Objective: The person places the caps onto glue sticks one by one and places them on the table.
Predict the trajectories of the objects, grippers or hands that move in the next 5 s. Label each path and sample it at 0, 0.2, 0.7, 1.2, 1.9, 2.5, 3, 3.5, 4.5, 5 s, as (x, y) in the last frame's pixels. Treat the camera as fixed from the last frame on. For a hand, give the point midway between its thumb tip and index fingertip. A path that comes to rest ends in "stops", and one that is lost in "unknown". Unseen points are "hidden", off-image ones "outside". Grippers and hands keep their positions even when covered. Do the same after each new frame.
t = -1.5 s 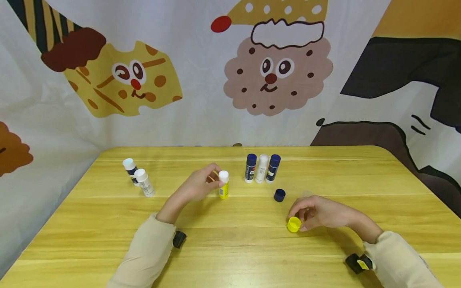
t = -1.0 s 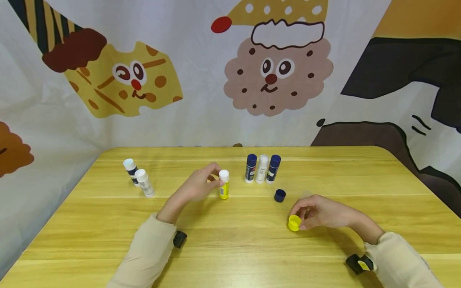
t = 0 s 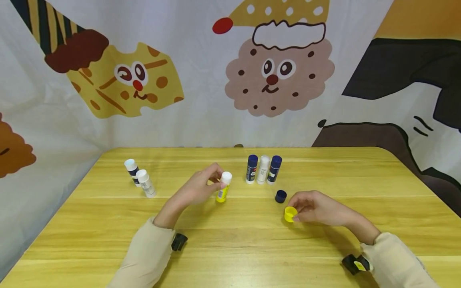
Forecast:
yellow glue stick: (224, 188) (223, 189) (223, 189) (223, 189) (226, 188) (230, 189) (233, 188) stops
yellow cap: (290, 214) (289, 211) (285, 200) (281, 195) (275, 191) (266, 189) (259, 188) (255, 189) stops
left hand: (226, 183) (227, 183) (229, 184) (230, 183) (233, 184) (237, 186) (240, 189) (241, 190) stops
right hand: (292, 215) (290, 212) (285, 202) (281, 197) (274, 192) (265, 190) (258, 191) (254, 192) stops

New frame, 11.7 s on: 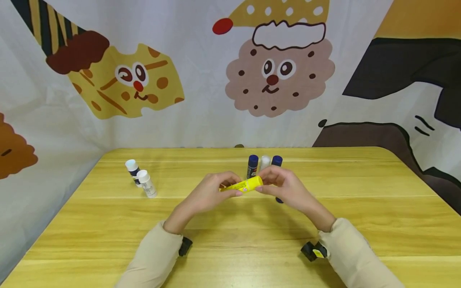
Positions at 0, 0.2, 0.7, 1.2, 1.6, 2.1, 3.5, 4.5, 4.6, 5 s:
yellow glue stick: (238, 187) (242, 186) (250, 185) (260, 184) (267, 182) (273, 180) (288, 176) stops
yellow cap: (256, 182) (259, 181) (269, 176) (278, 174) (284, 171) (289, 169) (299, 164) (298, 163) stops
left hand: (243, 190) (243, 190) (240, 188) (237, 187) (236, 188) (232, 186) (211, 185) (194, 188) (193, 189) (190, 190)
right hand: (258, 185) (260, 184) (269, 179) (277, 176) (283, 174) (289, 171) (299, 166) (298, 165) stops

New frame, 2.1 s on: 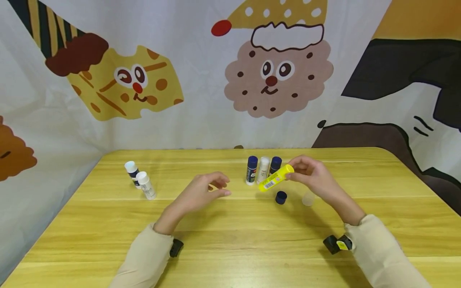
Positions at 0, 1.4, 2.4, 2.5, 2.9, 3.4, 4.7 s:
yellow glue stick: (272, 181) (288, 177) (289, 176) (289, 176) (287, 175) stops
yellow cap: (288, 170) (298, 165) (297, 164) (297, 164) (294, 163) (291, 162) (288, 162)
left hand: (231, 188) (210, 187) (193, 190) (192, 190) (189, 191) (184, 193) (168, 194)
right hand: (288, 172) (298, 167) (297, 166) (297, 166) (294, 165) stops

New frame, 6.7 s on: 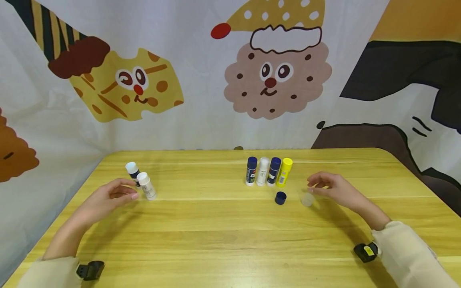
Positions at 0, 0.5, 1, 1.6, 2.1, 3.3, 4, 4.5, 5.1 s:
white glue stick: (146, 186) (146, 186) (146, 186) (147, 186) (147, 186) (147, 187) (149, 188) (152, 189) (157, 189)
left hand: (138, 190) (139, 187) (144, 186) (148, 184) (147, 184) (147, 184) (149, 184) (153, 185) (159, 185)
right hand: (310, 186) (310, 191) (309, 195) (310, 197) (310, 199) (310, 200) (310, 198) (311, 196) (309, 193)

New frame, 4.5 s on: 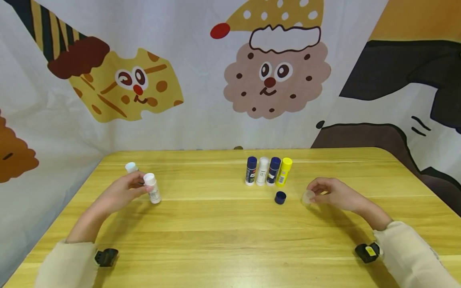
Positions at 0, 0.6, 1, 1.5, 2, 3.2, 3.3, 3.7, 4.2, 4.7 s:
white glue stick: (152, 188) (157, 188) (161, 190) (164, 191) (170, 193) (184, 194) (186, 194) (194, 193) (204, 195) (215, 197)
translucent cap: (308, 196) (308, 192) (307, 190) (305, 187) (299, 184) (284, 183) (283, 183) (276, 183) (267, 187) (260, 190)
left hand: (153, 185) (158, 185) (163, 185) (169, 186) (176, 188) (192, 190) (194, 191) (200, 193) (211, 196) (222, 200)
right hand: (310, 196) (309, 193) (308, 190) (304, 187) (297, 184) (283, 184) (282, 183) (275, 184) (265, 188) (258, 191)

